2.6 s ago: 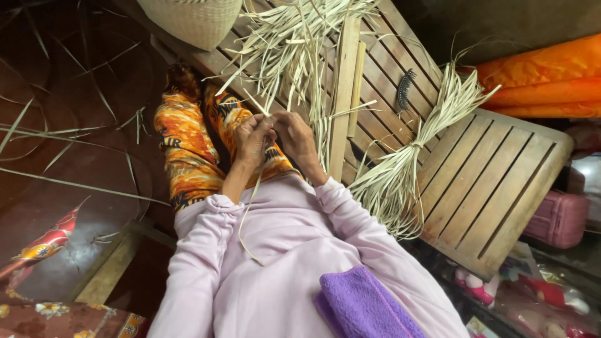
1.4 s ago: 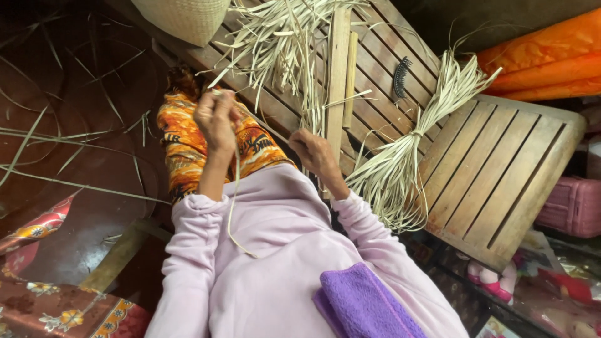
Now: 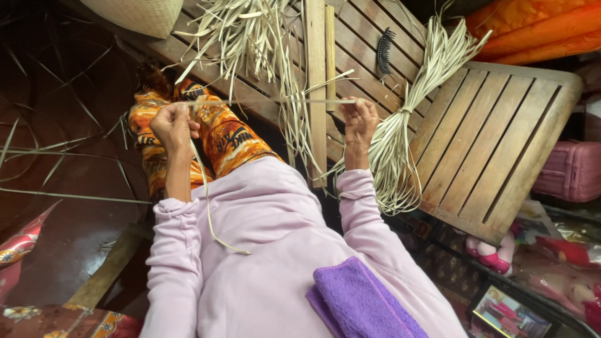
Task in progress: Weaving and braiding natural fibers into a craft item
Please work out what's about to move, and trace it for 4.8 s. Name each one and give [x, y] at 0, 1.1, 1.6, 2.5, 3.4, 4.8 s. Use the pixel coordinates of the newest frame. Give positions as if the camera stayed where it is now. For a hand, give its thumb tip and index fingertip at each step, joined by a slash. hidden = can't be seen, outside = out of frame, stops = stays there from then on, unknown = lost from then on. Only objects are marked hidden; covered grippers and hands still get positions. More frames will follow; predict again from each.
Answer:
long pale fiber strip: [225, 102] [283, 142] [252, 136] [280, 122] [290, 97] [293, 98]
left hand: [184, 107]/[186, 108] [287, 140]/[284, 142] [250, 116]/[251, 117] [283, 120]/[285, 118] [285, 100]/[283, 95] [287, 100]/[285, 99]
right hand: [358, 98]/[359, 100] [293, 144]/[293, 149] [301, 171]/[303, 175] [295, 110]/[297, 118] [315, 97]/[313, 95] [308, 94]/[306, 87]

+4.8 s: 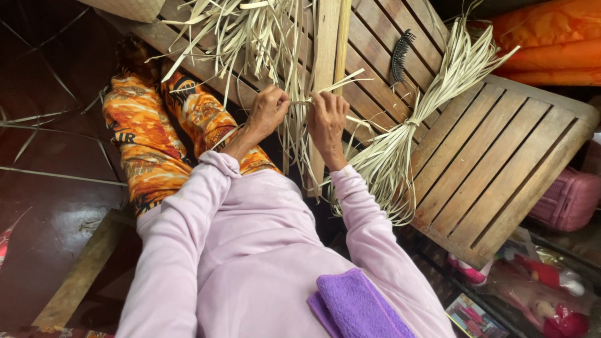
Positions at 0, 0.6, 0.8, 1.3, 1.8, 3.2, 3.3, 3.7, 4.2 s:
right hand: [313, 103]/[311, 96] [290, 100]/[291, 100] [291, 105]/[288, 105] [290, 117]/[285, 109] [293, 112]/[296, 110] [300, 97]/[298, 93] [300, 97]/[299, 99] [298, 92]/[299, 92] [300, 112]/[298, 114]

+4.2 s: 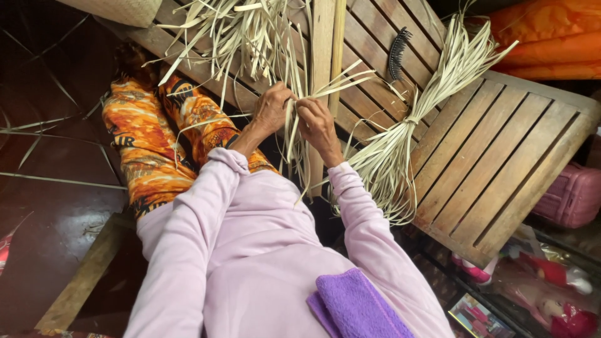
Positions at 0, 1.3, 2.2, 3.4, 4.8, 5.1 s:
left hand: [291, 103]/[295, 100] [298, 105]/[294, 101] [297, 101]/[296, 97] [300, 99]/[296, 97] stops
right hand: [298, 112]/[295, 114] [301, 98]/[299, 102] [306, 98]/[304, 97] [300, 106]/[302, 111] [306, 102]/[306, 98] [303, 107]/[303, 102]

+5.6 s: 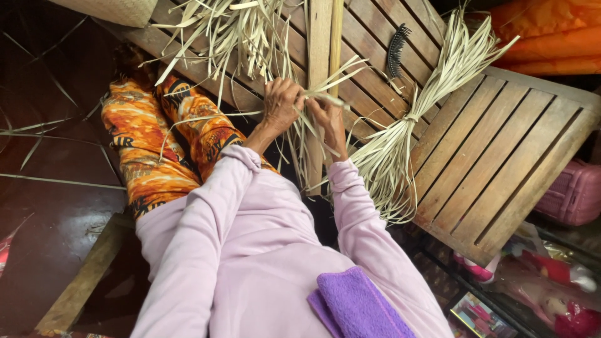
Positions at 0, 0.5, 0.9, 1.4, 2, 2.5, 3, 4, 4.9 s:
long pale fiber strip: [300, 99] [301, 100] [300, 97] [300, 101] [292, 102] [291, 101] [293, 106] [280, 99] [282, 98]
partly woven bunch of fiber strips: [303, 101] [303, 103] [305, 100] [301, 103] [291, 100] [290, 99] [293, 104] [282, 98] [283, 98]
left hand: [303, 97]/[301, 95] [304, 100]/[302, 98] [303, 95]/[299, 97] [298, 94]/[298, 97] [274, 64]/[285, 60] [280, 64]/[261, 65] [287, 125]/[294, 114] [281, 94]/[286, 97] [286, 99]/[288, 103]
right hand: [306, 96]/[307, 105] [302, 92]/[304, 95] [319, 94]/[315, 84] [304, 109]/[303, 104] [299, 114]/[297, 111] [299, 114]/[299, 111] [299, 113]/[300, 110] [278, 126]/[277, 115] [290, 128]/[285, 114]

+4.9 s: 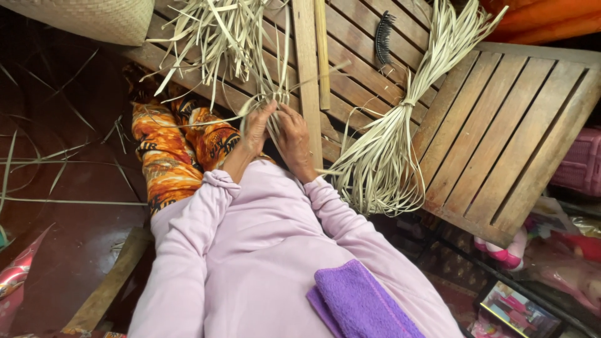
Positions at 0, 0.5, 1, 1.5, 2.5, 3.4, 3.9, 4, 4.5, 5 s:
partly woven bunch of fiber strips: [271, 99] [278, 99] [271, 96] [272, 101] [260, 109] [267, 107] stops
long pale fiber strip: hidden hidden hidden hidden [225, 117] [211, 119] [207, 145] [198, 150] [176, 154] [153, 170]
left hand: [274, 100]/[279, 105] [275, 105]/[258, 99] [271, 109]/[268, 107] [272, 108]/[268, 109] [208, 98]/[199, 102] [209, 118]/[213, 119] [197, 161]/[197, 163] [182, 169]/[182, 172] [129, 184]/[130, 184] [172, 93]/[170, 89]
right hand: [281, 126]/[274, 114] [281, 124]/[287, 106] [254, 97]/[249, 90] [252, 88]/[255, 89] [245, 110]/[243, 112] [207, 125]/[210, 127] [206, 123]/[210, 126] [204, 123]/[208, 127] [203, 129]/[206, 132] [171, 144]/[175, 149]

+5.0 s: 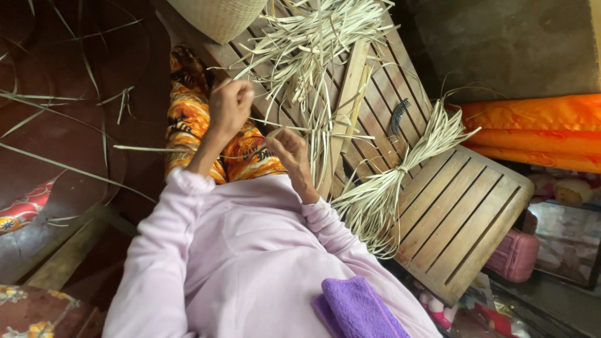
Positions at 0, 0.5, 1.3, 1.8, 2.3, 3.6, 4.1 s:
long pale fiber strip: [235, 154] [245, 147] [236, 143] [247, 154] [253, 152] [267, 147] [315, 143]
left hand: [251, 94]/[250, 91] [276, 61]/[278, 66] [277, 117]/[279, 120] [274, 139]/[276, 140] [240, 145]/[241, 145] [249, 143]/[249, 144] [302, 140]/[302, 140]
right hand: [262, 138]/[262, 143] [269, 139]/[269, 144] [284, 120]/[282, 125] [282, 120]/[281, 124] [294, 112]/[290, 112] [442, 150]/[441, 144] [383, 155]/[381, 156]

